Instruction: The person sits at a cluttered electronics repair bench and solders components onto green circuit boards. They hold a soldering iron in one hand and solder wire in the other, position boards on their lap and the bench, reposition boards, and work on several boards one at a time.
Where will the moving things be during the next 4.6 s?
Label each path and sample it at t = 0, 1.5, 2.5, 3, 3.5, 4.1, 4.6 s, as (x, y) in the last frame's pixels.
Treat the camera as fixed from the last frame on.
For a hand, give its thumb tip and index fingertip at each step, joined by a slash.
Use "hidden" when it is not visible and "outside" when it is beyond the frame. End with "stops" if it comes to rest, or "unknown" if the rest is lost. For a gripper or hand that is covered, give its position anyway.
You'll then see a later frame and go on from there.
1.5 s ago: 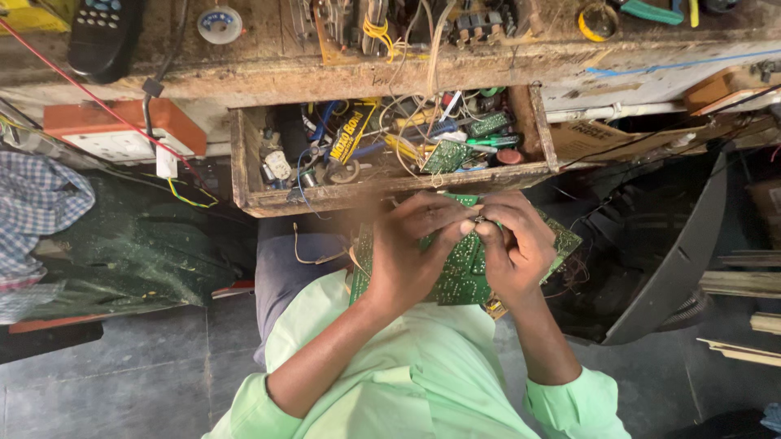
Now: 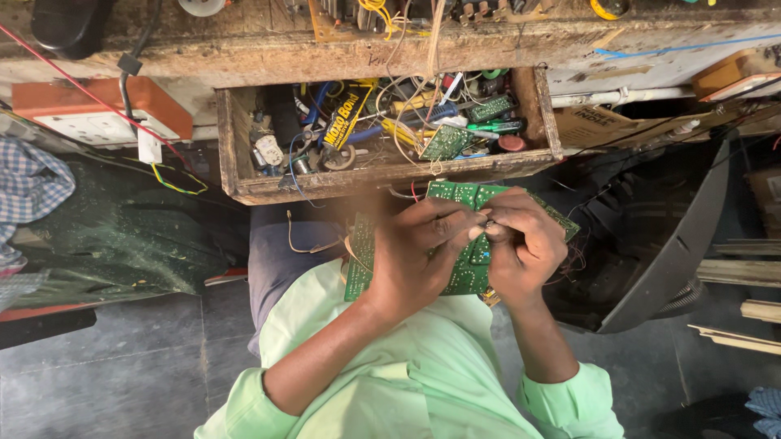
small green circuit board with white socket and wires: (444, 143) (444, 143) (444, 143) (444, 143) (444, 143) (450, 160) (453, 166)
left hand: (474, 231)/(480, 214) (454, 202)/(453, 190) unknown
right hand: (485, 214)/(492, 212) (516, 175)/(522, 170) (519, 138)/(522, 118) (521, 142)/(525, 123) (483, 137)/(482, 120) (476, 147)/(473, 135) (483, 150)/(483, 142)

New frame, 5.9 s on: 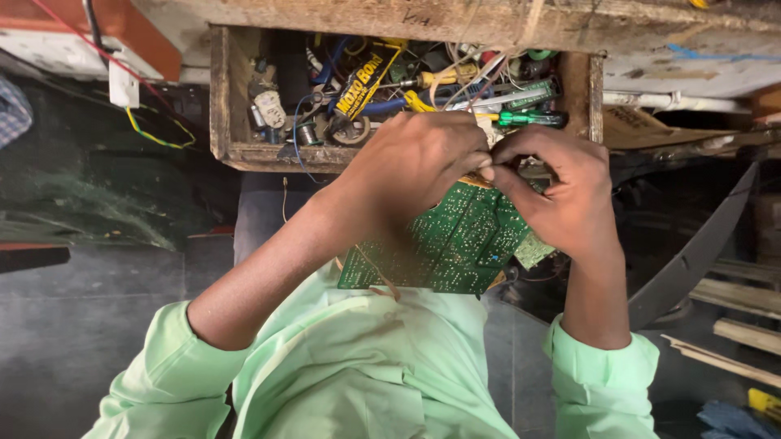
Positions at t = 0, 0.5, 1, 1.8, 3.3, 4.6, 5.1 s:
small green circuit board with white socket and wires: (481, 165) (469, 163) (458, 162) (457, 152) (470, 164) (472, 159) (476, 157)
tiny black electronic component: hidden (496, 164) (461, 169) (466, 173) (470, 177) (470, 173) (482, 171)
left hand: (483, 164)/(473, 164) (429, 204)/(447, 183) (414, 216)/(429, 193) (402, 219)/(427, 197) (423, 227)/(444, 200) (426, 219)/(438, 201) (424, 221)/(438, 201)
right hand: (489, 168)/(503, 155) (509, 167)/(509, 151) (497, 163)/(471, 150) (485, 183)/(482, 170) (510, 185)/(481, 170) (499, 189)/(477, 171) (501, 173)/(498, 165)

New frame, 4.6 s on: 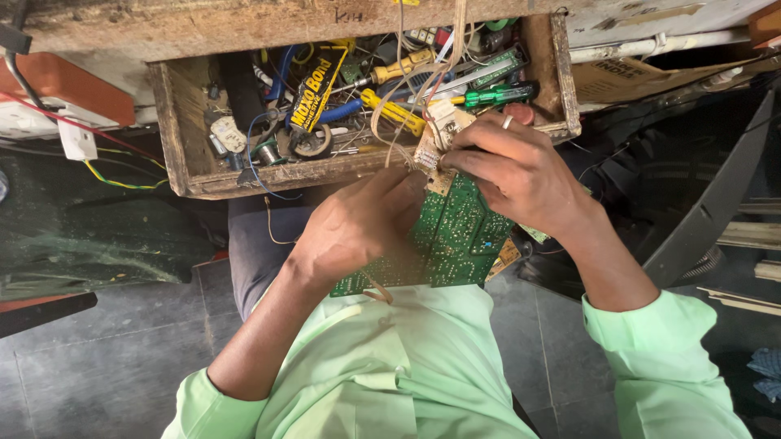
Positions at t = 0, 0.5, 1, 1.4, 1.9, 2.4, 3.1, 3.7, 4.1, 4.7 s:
small green circuit board with white socket and wires: (439, 149) (443, 146) (441, 137) (450, 145) (429, 117) (427, 119) (424, 119) (424, 117) (419, 117) (418, 113)
left hand: (406, 217)/(413, 197) (404, 219)/(413, 197) (389, 222)/(413, 198) (401, 208)/(424, 177) (388, 138)/(387, 111) (390, 144)/(390, 118) (395, 146)/(395, 121) (394, 148)/(401, 117) (393, 150)/(396, 122) (395, 144)/(395, 115)
right hand: (476, 174)/(447, 160) (474, 157)/(467, 151) (473, 208)/(450, 170) (488, 147)/(486, 139) (434, 133)/(435, 118) (429, 129)/(432, 113) (427, 127)/(433, 113) (429, 122)/(433, 109) (427, 124)/(433, 107) (428, 121)/(430, 103)

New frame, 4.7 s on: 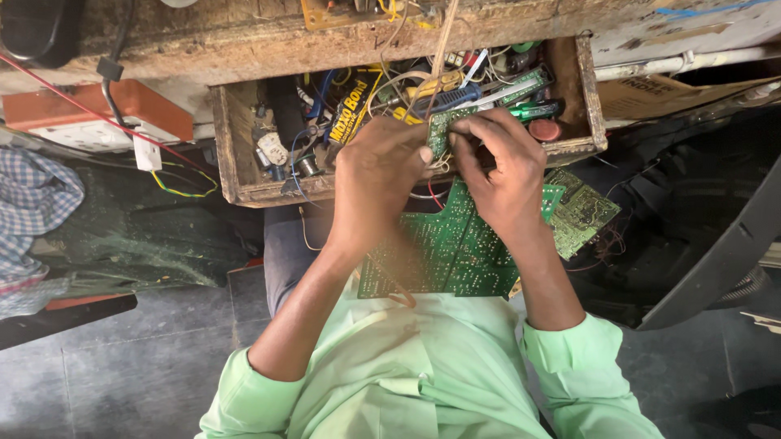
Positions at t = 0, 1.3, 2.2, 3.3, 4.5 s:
small green circuit board with white socket and wires: (448, 129) (441, 134) (441, 133) (453, 166) (455, 162)
left hand: (425, 158)/(426, 131) (424, 154)/(424, 131) (425, 152)/(426, 130) (419, 229)/(442, 194) (420, 217)/(447, 186)
right hand: (457, 136)/(459, 120) (455, 136)/(454, 118) (457, 132)/(460, 118) (477, 182)/(465, 168) (480, 171)/(465, 162)

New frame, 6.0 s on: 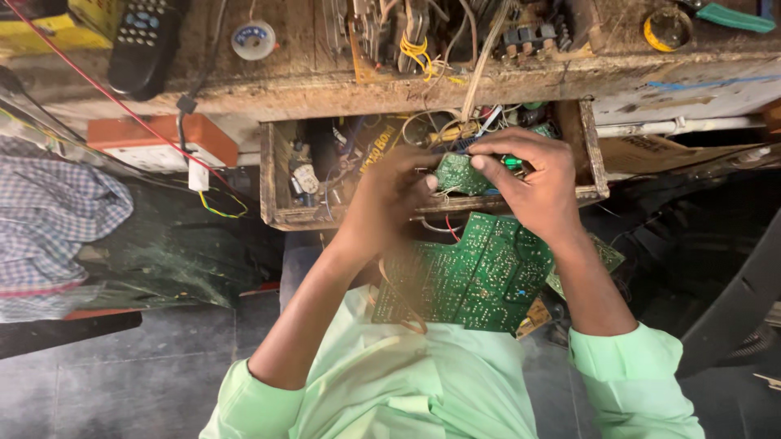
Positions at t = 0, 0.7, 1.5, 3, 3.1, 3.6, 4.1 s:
small green circuit board with white socket and wires: (461, 174) (456, 171) hidden (476, 178) (477, 178) (469, 180) (462, 180)
green spool of solder wire: hidden hidden hidden (528, 155) (657, 68) (610, 28) (610, 28)
left hand: (434, 182)/(441, 158) (430, 185)/(436, 165) (451, 172)/(449, 152) (434, 207)/(444, 173) (439, 201)/(450, 176) (443, 190)/(444, 178) (436, 191)/(433, 175)
right hand: (475, 160)/(477, 147) (479, 157)/(483, 141) (223, 96)/(212, 72) (547, 184)/(553, 159) (654, 81)/(670, 72) (759, 59)/outside outside

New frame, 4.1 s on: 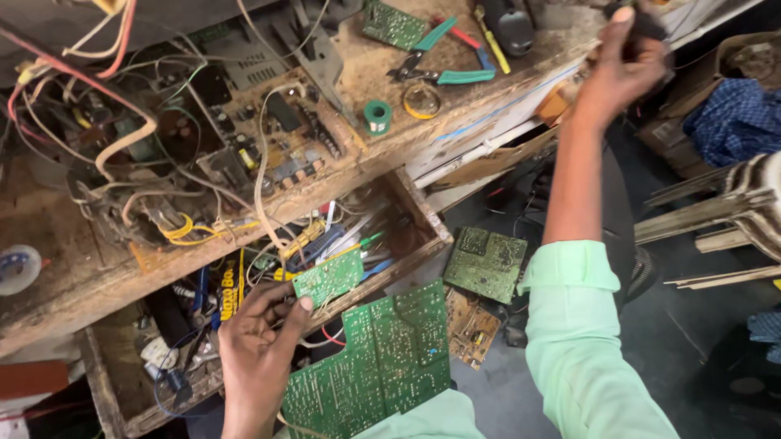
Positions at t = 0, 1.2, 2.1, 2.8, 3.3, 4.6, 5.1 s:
black-handled soldering iron: (637, 24) (509, 108) (490, 156) (483, 160) (483, 163) (482, 162) (486, 189)
right hand: (626, 20)/(623, 30) (551, 107)/(543, 109) (541, 173)/(521, 176) (524, 174)/(510, 173) (521, 174)/(504, 174) (521, 172)/(505, 169) (533, 195)/(508, 205)

